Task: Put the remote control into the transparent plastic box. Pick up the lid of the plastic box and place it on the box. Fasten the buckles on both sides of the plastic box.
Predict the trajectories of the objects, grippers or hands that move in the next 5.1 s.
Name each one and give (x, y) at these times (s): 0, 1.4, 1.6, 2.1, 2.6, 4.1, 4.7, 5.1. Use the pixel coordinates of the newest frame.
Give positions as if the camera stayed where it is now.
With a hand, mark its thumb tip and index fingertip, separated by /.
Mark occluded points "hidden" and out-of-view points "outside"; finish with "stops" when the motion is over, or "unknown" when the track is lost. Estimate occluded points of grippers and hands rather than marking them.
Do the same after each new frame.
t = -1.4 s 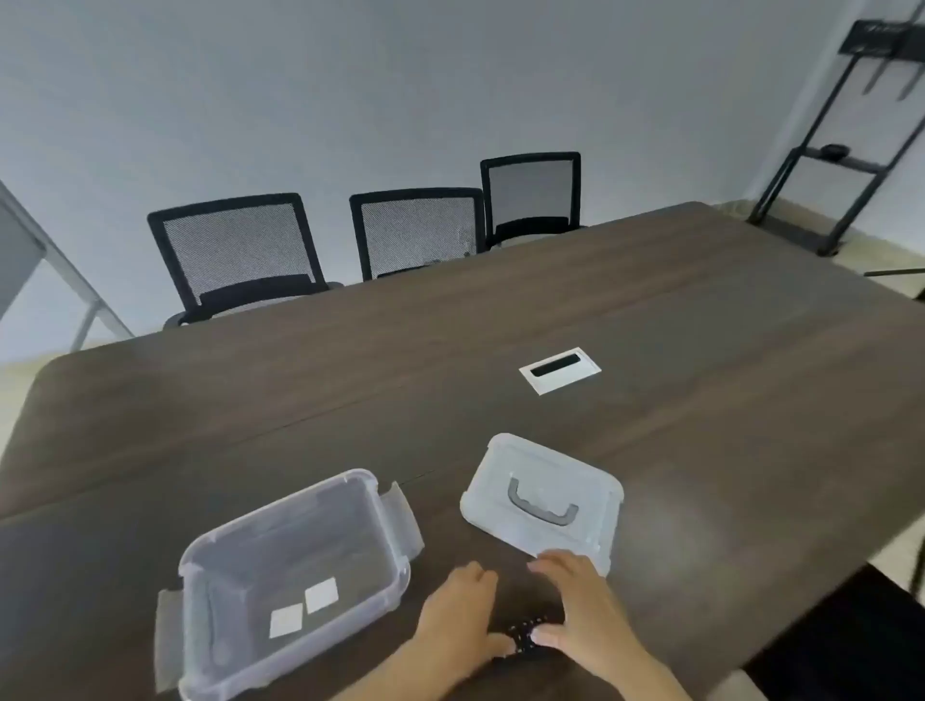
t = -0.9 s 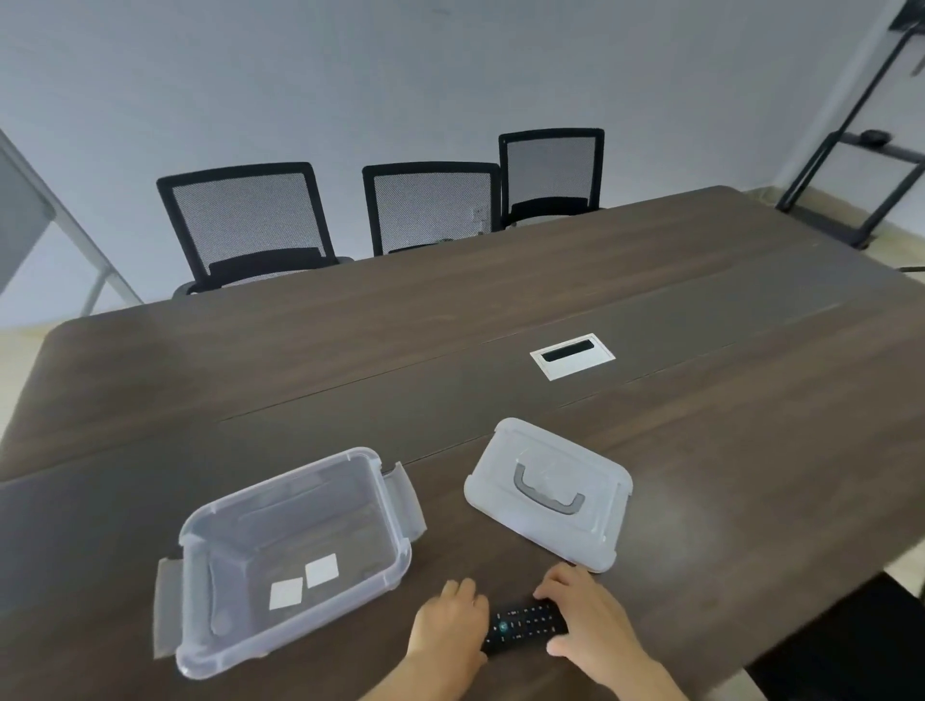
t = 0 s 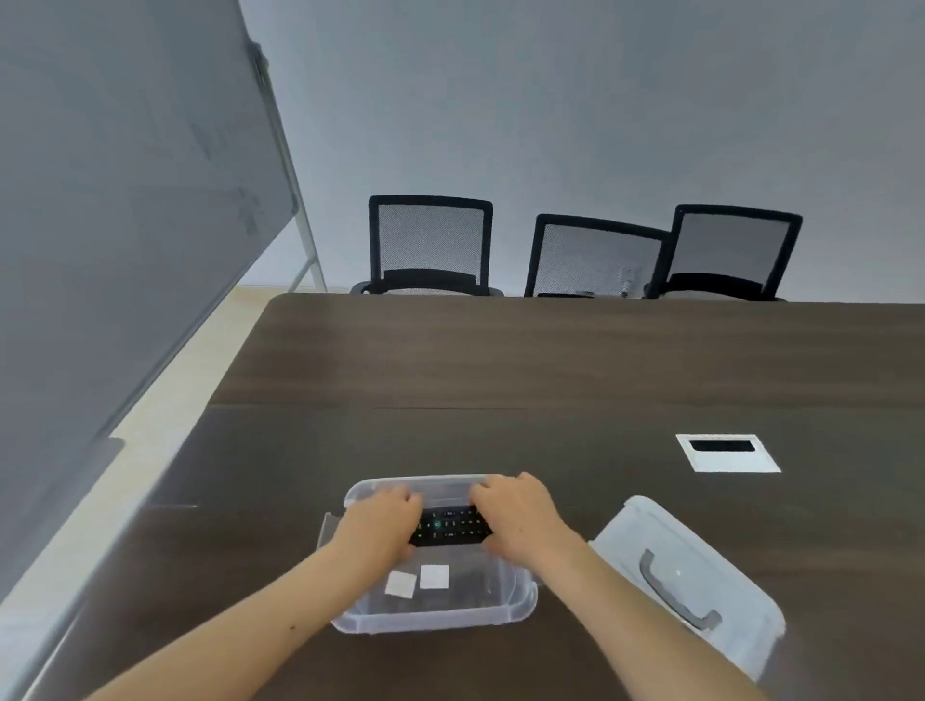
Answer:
black remote control: (448, 526) hidden hidden hidden (450, 574) hidden hidden hidden
white plastic box lid with gray handle: (684, 590) (687, 596) (682, 596) (690, 571) (551, 421) (438, 551) stops
left hand: (410, 531)/(411, 505) (649, 508)/(632, 490) (634, 541)/(616, 511) (630, 518)/(617, 511) (467, 398)/(470, 389) (365, 570)/(297, 545) (358, 560)/(326, 528) (343, 561)/(318, 529)
right hand: (492, 527)/(484, 507) (739, 608)/(772, 599) (745, 658)/(755, 636) (750, 629)/(772, 617) (626, 446)/(657, 419) (503, 549)/(562, 521) (512, 538)/(541, 512) (512, 536)/(539, 506)

